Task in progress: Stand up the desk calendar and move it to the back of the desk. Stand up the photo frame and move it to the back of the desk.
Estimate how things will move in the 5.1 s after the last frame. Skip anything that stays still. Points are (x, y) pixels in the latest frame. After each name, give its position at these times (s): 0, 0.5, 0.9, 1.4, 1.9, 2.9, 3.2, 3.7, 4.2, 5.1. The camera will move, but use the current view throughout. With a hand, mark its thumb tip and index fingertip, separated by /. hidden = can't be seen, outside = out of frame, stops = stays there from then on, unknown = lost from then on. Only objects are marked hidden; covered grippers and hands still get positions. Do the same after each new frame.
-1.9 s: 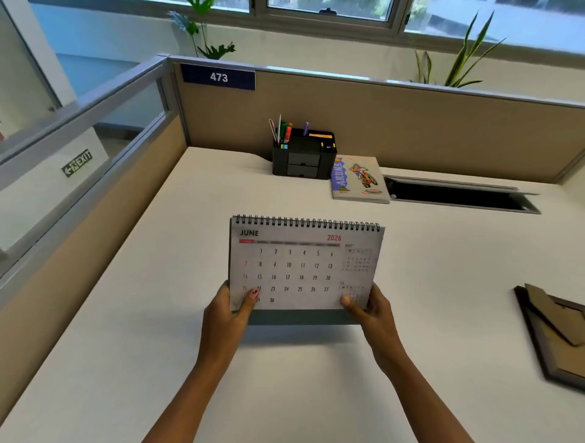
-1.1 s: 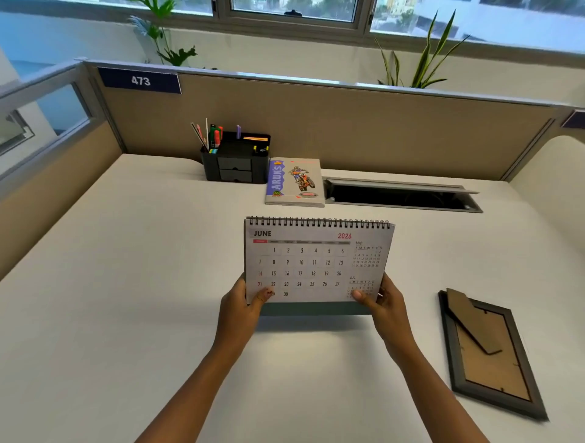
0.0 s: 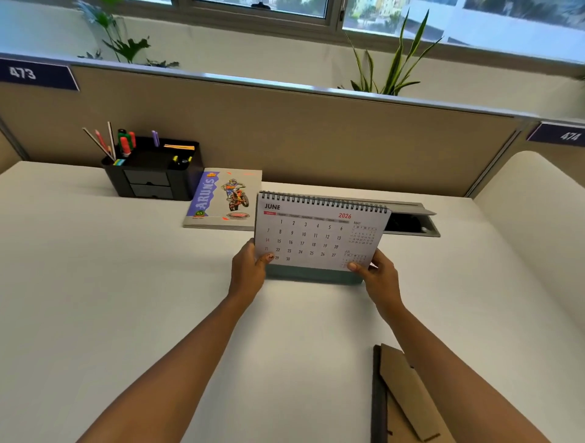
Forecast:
spiral-bound desk calendar: (319, 238) (320, 225) (319, 217) (319, 213) (318, 210) (318, 212) stops
dark brown photo frame: (407, 402) (407, 402) (407, 402) (407, 402) (407, 402) (407, 402) (407, 402) (407, 402) (407, 402) (410, 422)
left hand: (270, 253)/(263, 241) (273, 249)/(266, 239) (274, 244)/(265, 235) (277, 239)/(265, 230) (278, 237)/(266, 228) (279, 239)/(264, 232) (275, 240)/(258, 225) (266, 286)/(260, 268) (267, 377)/(269, 351) outside
right hand: (349, 264)/(358, 246) (349, 254)/(353, 242) (348, 248)/(351, 238) (347, 242)/(353, 234) (348, 242)/(357, 236) (348, 242)/(359, 237) (350, 244)/(366, 238) (362, 277)/(375, 271) (391, 362)/(396, 354) outside

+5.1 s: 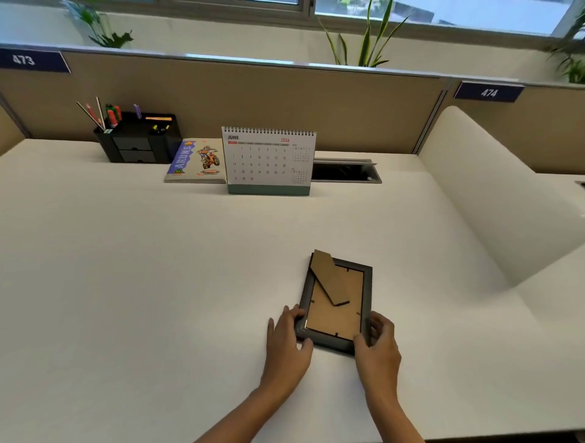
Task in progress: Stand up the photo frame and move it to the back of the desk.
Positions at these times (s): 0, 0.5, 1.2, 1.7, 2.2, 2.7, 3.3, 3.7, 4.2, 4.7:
dark brown photo frame: (335, 302) (322, 296) (317, 295) (313, 296) (310, 289) (306, 290) (332, 258) (348, 214) (349, 200) (344, 197)
left hand: (307, 334)/(306, 308) (304, 303)/(300, 290) (294, 288)/(293, 296) (281, 282)/(282, 296) (272, 263)/(297, 269) (269, 265)/(293, 272) (271, 261)/(285, 264) (287, 266)/(284, 247) (304, 234)/(299, 224) (319, 203)/(315, 197)
right hand: (358, 333)/(371, 313) (380, 304)/(371, 294) (338, 301)/(338, 297) (323, 303)/(323, 286) (321, 295)/(320, 280) (319, 292)/(316, 280) (342, 252)/(339, 245) (355, 204)/(355, 201) (353, 187)/(352, 184) (350, 182)/(350, 179)

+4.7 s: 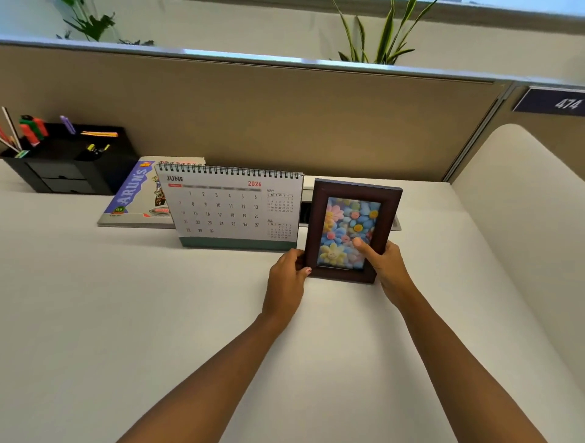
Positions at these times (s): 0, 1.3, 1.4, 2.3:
dark brown photo frame: (350, 231) (342, 216) stops
left hand: (308, 267)/(304, 255) (299, 252)/(292, 258) stops

